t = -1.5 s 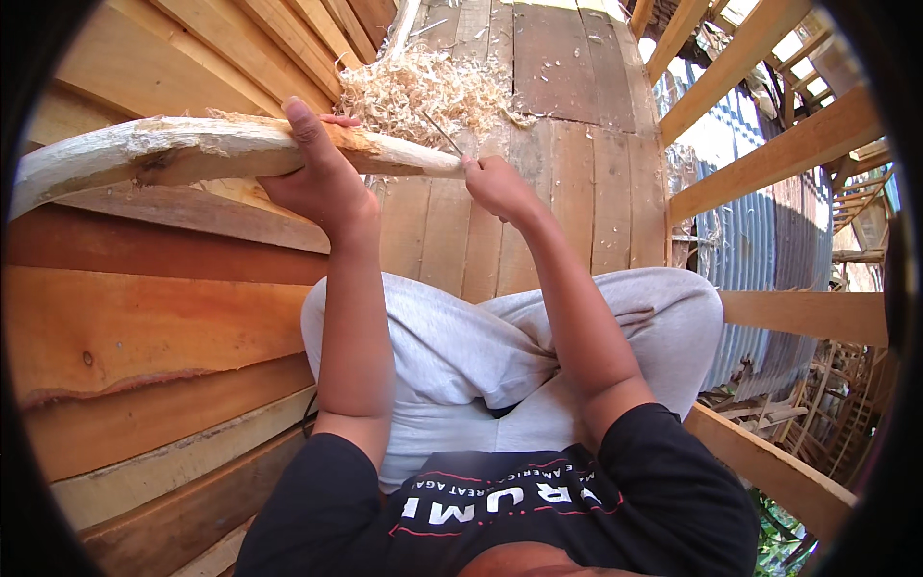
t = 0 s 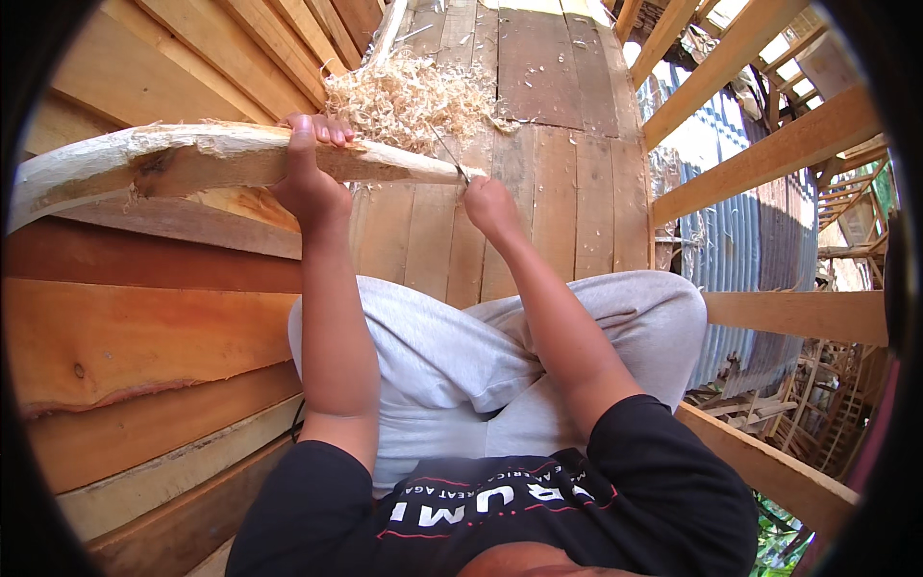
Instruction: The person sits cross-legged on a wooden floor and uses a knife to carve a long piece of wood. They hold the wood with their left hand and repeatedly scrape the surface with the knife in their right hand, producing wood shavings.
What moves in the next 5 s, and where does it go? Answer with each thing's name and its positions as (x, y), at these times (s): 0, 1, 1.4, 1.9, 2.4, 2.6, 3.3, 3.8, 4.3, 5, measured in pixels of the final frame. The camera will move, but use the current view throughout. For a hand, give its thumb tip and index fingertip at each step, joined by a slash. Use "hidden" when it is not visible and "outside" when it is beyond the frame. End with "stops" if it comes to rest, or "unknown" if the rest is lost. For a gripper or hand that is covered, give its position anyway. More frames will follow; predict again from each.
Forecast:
carving knife: (456, 164) (425, 165) (428, 162) (429, 162) (424, 166) (437, 151) (433, 161) (422, 164) (415, 161) (463, 163)
right hand: (481, 173)/(476, 196) (450, 164)/(448, 194) (452, 161)/(451, 190) (452, 159)/(452, 189) (447, 161)/(449, 192) (461, 162)/(461, 188) (454, 165)/(458, 189) (445, 161)/(447, 189) (449, 162)/(451, 188) (483, 172)/(487, 190)

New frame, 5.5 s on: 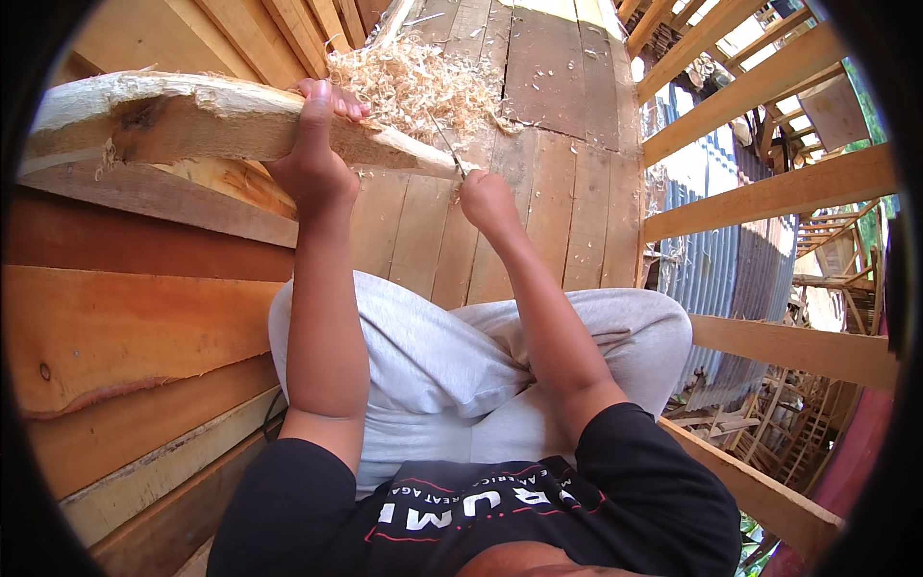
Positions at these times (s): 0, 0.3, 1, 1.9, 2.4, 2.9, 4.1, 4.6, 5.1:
carving knife: (456, 159) (471, 166) (427, 151) (450, 163) (513, 156) (483, 168) (479, 168) (473, 160) (479, 175)
right hand: (479, 170)/(475, 193) (486, 176)/(487, 188) (456, 163)/(458, 183) (475, 168)/(475, 185) (519, 160)/(514, 182) (493, 175)/(480, 199) (488, 170)/(481, 193) stops

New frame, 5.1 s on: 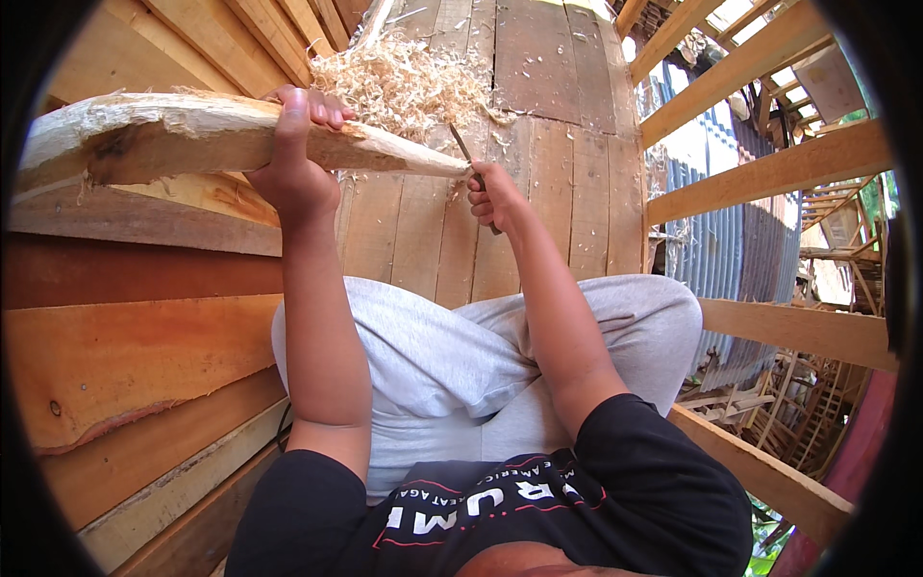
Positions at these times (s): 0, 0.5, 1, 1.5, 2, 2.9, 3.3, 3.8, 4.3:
long curved piece of wood: (219, 133) (219, 131) (194, 158) (155, 188) (153, 188) (133, 205) (122, 225) (120, 217) (143, 189)
carving knife: (472, 169) (492, 152) (489, 151) (495, 208) (508, 195) (478, 204) (438, 216) (455, 171) (479, 153)
left hand: (299, 98)/(299, 102) (299, 99)/(303, 104) (250, 122)/(264, 123) (205, 151)/(217, 153) (202, 149)/(219, 151) (175, 169)/(191, 167) (156, 199)/(170, 187) (157, 185)/(176, 177) (194, 152)/(208, 149)
right hand: (473, 161)/(481, 185) (483, 162)/(489, 180) (501, 158)/(506, 156) (517, 211)/(515, 197) (529, 194)/(533, 181) (497, 204)/(498, 189) (462, 214)/(463, 198) (471, 189)/(477, 176) (486, 166)/(490, 170)

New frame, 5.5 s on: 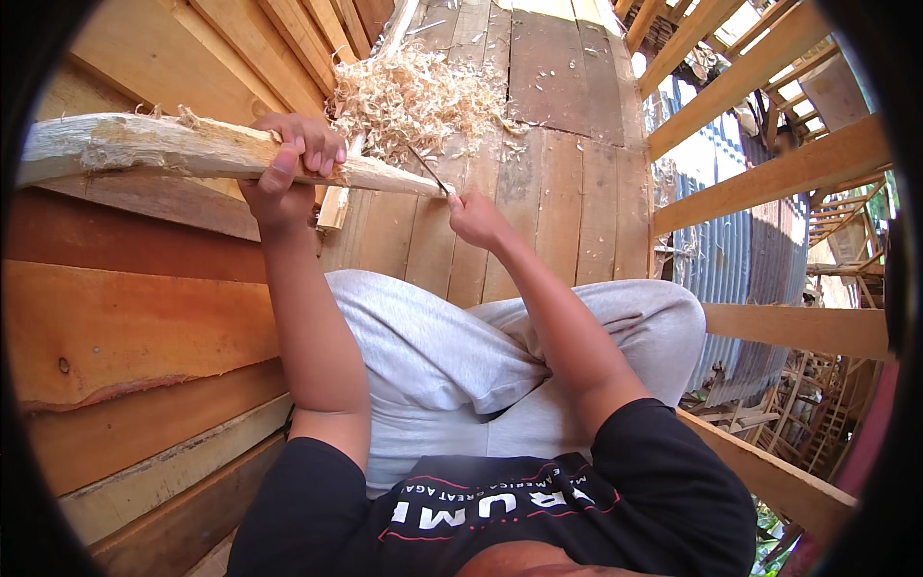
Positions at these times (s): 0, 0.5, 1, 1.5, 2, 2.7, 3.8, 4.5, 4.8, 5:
long curved piece of wood: (225, 150) (211, 164) (215, 151) (213, 156) (246, 142) (283, 142) (278, 126) (279, 128) (275, 136) (272, 136)
carving knife: (438, 182) (435, 186) (458, 201) (396, 166) (490, 127) (475, 175) (444, 154) (441, 148) (489, 135) (517, 124)
left hand: (288, 155)/(291, 148) (267, 177)/(274, 163) (280, 155)/(284, 145) (270, 148)/(272, 148) (324, 125)/(328, 130) (357, 145)/(352, 141) (266, 86)/(274, 99) (283, 87)/(273, 99) (263, 99)/(261, 107) (257, 102)/(258, 110)
right hand: (452, 199)/(458, 216) (448, 201)/(454, 220) (460, 204)/(465, 220) (414, 187)/(421, 209) (491, 147)/(493, 169) (489, 177)/(495, 197) (462, 152)/(458, 187) (445, 155)/(473, 188) (487, 135)/(500, 171) (500, 125)/(517, 161)

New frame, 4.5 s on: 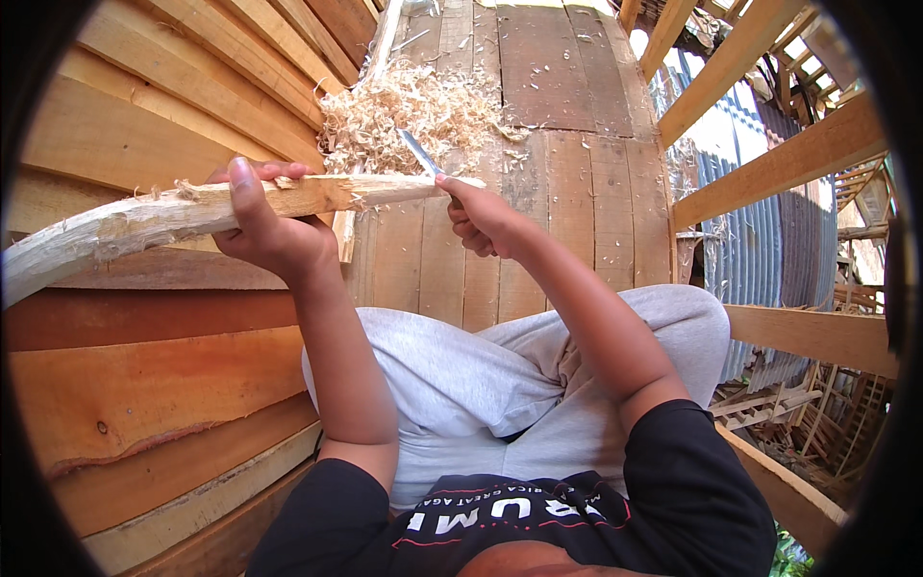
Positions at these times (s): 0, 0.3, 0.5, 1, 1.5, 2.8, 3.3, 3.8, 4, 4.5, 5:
long curved piece of wood: (248, 201) (249, 205) (249, 204) (252, 210) (255, 205) (255, 205) (262, 202) (258, 216) (258, 212) (254, 218) (243, 225)
carving knife: (436, 172) (486, 149) (516, 133) (459, 186) (430, 189) (461, 186) (439, 183) (419, 189) (460, 188) (431, 191) (452, 190)
left hand: (240, 163)/(239, 171) (228, 174)/(232, 177) (226, 176)/(231, 180) (236, 188)/(238, 179) (224, 188)/(237, 186) (227, 175)/(241, 184) (225, 178)/(235, 184) (228, 188)/(244, 194) (225, 195)/(235, 192) (226, 226)/(233, 206) (231, 231)/(234, 209)
right hand: (441, 178)/(474, 210) (485, 149)/(503, 186) (497, 136)/(521, 173) (471, 188)/(478, 212) (436, 200)/(453, 228) (464, 191)/(473, 221) (449, 186)/(461, 218) (433, 191)/(451, 222) (459, 194)/(469, 222) (438, 192)/(464, 226) (453, 197)/(469, 225)

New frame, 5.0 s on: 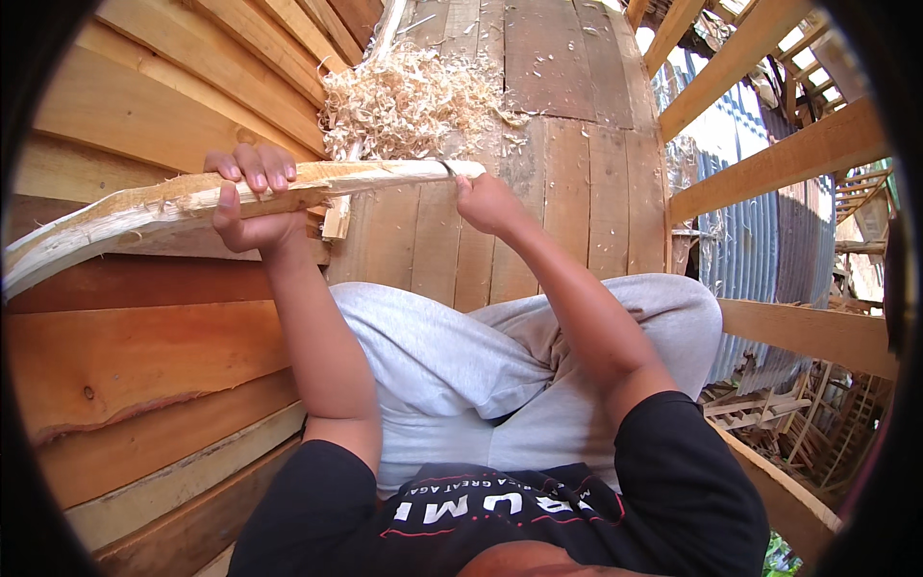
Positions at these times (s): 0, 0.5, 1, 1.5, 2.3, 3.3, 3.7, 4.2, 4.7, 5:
long curved piece of wood: (242, 192) (241, 194) (243, 191) (231, 192) (223, 184) stops
carving knife: (450, 172) (408, 176) (402, 171) (394, 167) (407, 156) (412, 162) (415, 162) (410, 170) (436, 166) (413, 167)
left hand: (230, 197)/(234, 176) (227, 191)/(235, 176) (236, 178)/(242, 166) (234, 174)/(239, 165) (266, 158)/(261, 147) (275, 162)/(264, 152) (275, 160)/(261, 150) (273, 168)/(262, 154) (276, 176)/(271, 155) (259, 177)/(254, 161)
right hand: (451, 178)/(466, 206) (421, 186)/(439, 213) (414, 181)/(437, 212) (402, 166)/(428, 204) (428, 170)/(450, 202) (427, 178)/(453, 137) (428, 178)/(454, 132) (427, 181)/(449, 205) (442, 171)/(461, 195) (424, 176)/(444, 203)

